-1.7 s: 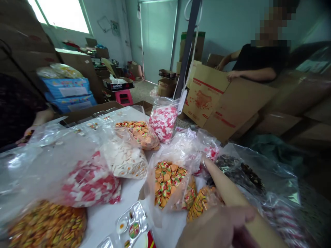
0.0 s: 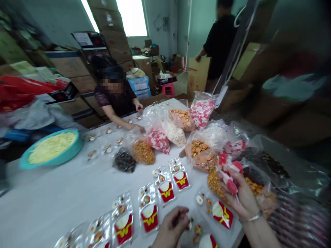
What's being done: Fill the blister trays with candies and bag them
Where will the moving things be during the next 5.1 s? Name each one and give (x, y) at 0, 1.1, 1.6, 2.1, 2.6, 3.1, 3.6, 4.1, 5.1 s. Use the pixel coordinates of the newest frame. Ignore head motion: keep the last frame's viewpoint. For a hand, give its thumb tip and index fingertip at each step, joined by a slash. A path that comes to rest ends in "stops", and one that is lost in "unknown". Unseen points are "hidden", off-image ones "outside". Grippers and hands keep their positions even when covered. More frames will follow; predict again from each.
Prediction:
handful of red and white candies: (229, 174) outside outside outside outside outside outside outside outside
left hand: (191, 215)/(189, 209) outside outside outside outside outside unknown
right hand: (228, 170)/(224, 168) outside outside/(175, 241) outside outside outside outside outside outside

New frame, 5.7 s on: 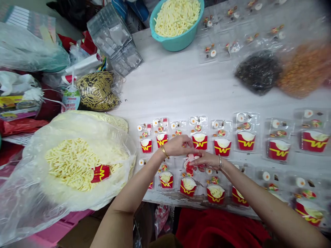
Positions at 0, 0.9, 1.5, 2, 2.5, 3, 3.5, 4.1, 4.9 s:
handful of red and white candies: (193, 164) (212, 155) (220, 157) (233, 152) (239, 156) (254, 152) (261, 157) (268, 162) (285, 168)
red and white candy: hidden hidden (196, 128) (202, 120) (204, 117) stops
red and white candy: hidden hidden hidden hidden (227, 148) (228, 133) (228, 123) (227, 121) (227, 119)
left hand: (195, 150)/(191, 149) (186, 125)/(183, 121) (203, 128)/(203, 130) (207, 129)/(209, 128) (237, 147)/(232, 151) (237, 128)/(232, 132) (237, 125)/(235, 125) (239, 137)/(243, 132) (286, 147)/(283, 146)
right hand: (192, 165)/(187, 160) (211, 149)/(208, 149) (220, 146)/(211, 150) (237, 143)/(226, 146) (243, 146)/(232, 149) (259, 144)/(247, 144) (269, 148)/(256, 149) (276, 155)/(264, 153) (299, 163)/(281, 153)

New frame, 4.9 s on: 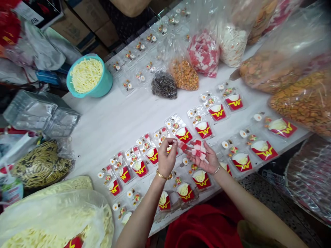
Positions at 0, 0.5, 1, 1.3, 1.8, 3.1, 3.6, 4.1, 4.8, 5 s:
handful of red and white candies: (197, 151) (198, 154) (203, 149) (201, 147) (207, 136) (212, 129) (213, 127) (225, 118) (226, 116) (223, 117)
red and white candy: hidden hidden hidden (193, 150) (176, 118) (177, 114) stops
red and white candy: hidden hidden hidden hidden hidden hidden (208, 134) (205, 117) (202, 105) (202, 105)
left hand: (175, 143)/(176, 143) (189, 142)/(187, 139) (196, 157)/(196, 150) (192, 154)/(189, 148) (178, 119)/(174, 122) (209, 145)/(209, 142) (210, 138)/(206, 134) (207, 121)/(203, 116) (225, 126)/(221, 123) (224, 126)/(220, 125)
right hand: (203, 142)/(191, 142) (206, 142)/(190, 147) (211, 139)/(196, 144) (211, 136)/(194, 138) (214, 129)/(199, 128) (223, 123)/(210, 119) (229, 122)/(211, 118) (242, 114)/(222, 110) (245, 114)/(222, 109) (241, 116)/(220, 110)

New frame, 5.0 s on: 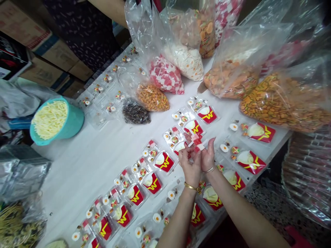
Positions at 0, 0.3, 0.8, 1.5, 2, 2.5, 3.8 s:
clear bag of red and white candies: (283, 56) (283, 56) (283, 56) (283, 56) (283, 56) (283, 56) (267, 53)
handful of red and white candies: (195, 141) (197, 139) (212, 135) (242, 137) outside outside hidden
red and white candy: (197, 149) (198, 154) (178, 111) (178, 122) (181, 110) stops
left hand: (200, 152)/(195, 151) (195, 158)/(192, 158) (183, 108)/(183, 109) (186, 123)/(183, 120) unknown
right hand: (213, 138)/(191, 133) (217, 137)/(192, 133) (231, 134)/(210, 130) (271, 134)/(237, 127) outside outside (289, 6)/(282, 12)

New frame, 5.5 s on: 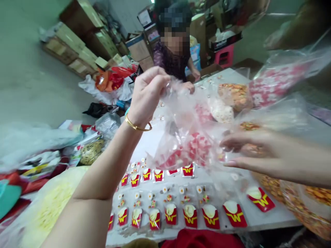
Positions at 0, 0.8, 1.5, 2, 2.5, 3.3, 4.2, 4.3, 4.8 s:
clear bag of red and white candies: (187, 146) (147, 142) (152, 145) stops
handful of red and white candies: hidden hidden hidden hidden (139, 144) (139, 187) (121, 214) (121, 216) (127, 216)
red and white candy: hidden hidden hidden hidden hidden (142, 183) (119, 203) stops
left hand: (166, 79)/(169, 89) (122, 134)/(123, 135) (109, 154)/(106, 149) (109, 180)/(110, 177) (115, 181)/(117, 178) (134, 185)/(136, 185) (112, 210)/(112, 209) (112, 208)/(111, 207) (118, 200)/(120, 200)
right hand: (219, 157)/(216, 157) (138, 156)/(139, 157) (140, 154)/(140, 145) (140, 152)/(140, 149) (137, 146)/(138, 143) (135, 180)/(137, 179) (118, 212)/(120, 212) (118, 214)/(119, 214) (124, 209)/(125, 213)

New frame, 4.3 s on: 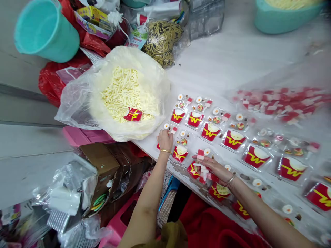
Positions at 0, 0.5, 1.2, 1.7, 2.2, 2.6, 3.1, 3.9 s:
handful of red and white candies: (202, 166) (212, 175) (219, 176) (223, 186) (241, 197) (247, 204) (246, 205) (252, 207)
red and white candy: hidden hidden hidden (218, 174) (215, 159) (221, 161) (222, 160) (229, 164)
left hand: (173, 134)/(172, 132) (192, 137)/(192, 138) (193, 135)/(191, 136) (219, 178)/(219, 175) (210, 161)/(212, 165) (217, 164)/(212, 170) (219, 156)/(218, 156) (253, 216)/(249, 205)
right hand: (199, 161)/(194, 157) (209, 162)/(204, 165) (222, 157)/(213, 163) (223, 165)/(217, 171) (240, 180)/(237, 184) (246, 188)/(241, 189) (246, 190)/(240, 190) (252, 193)/(243, 189)

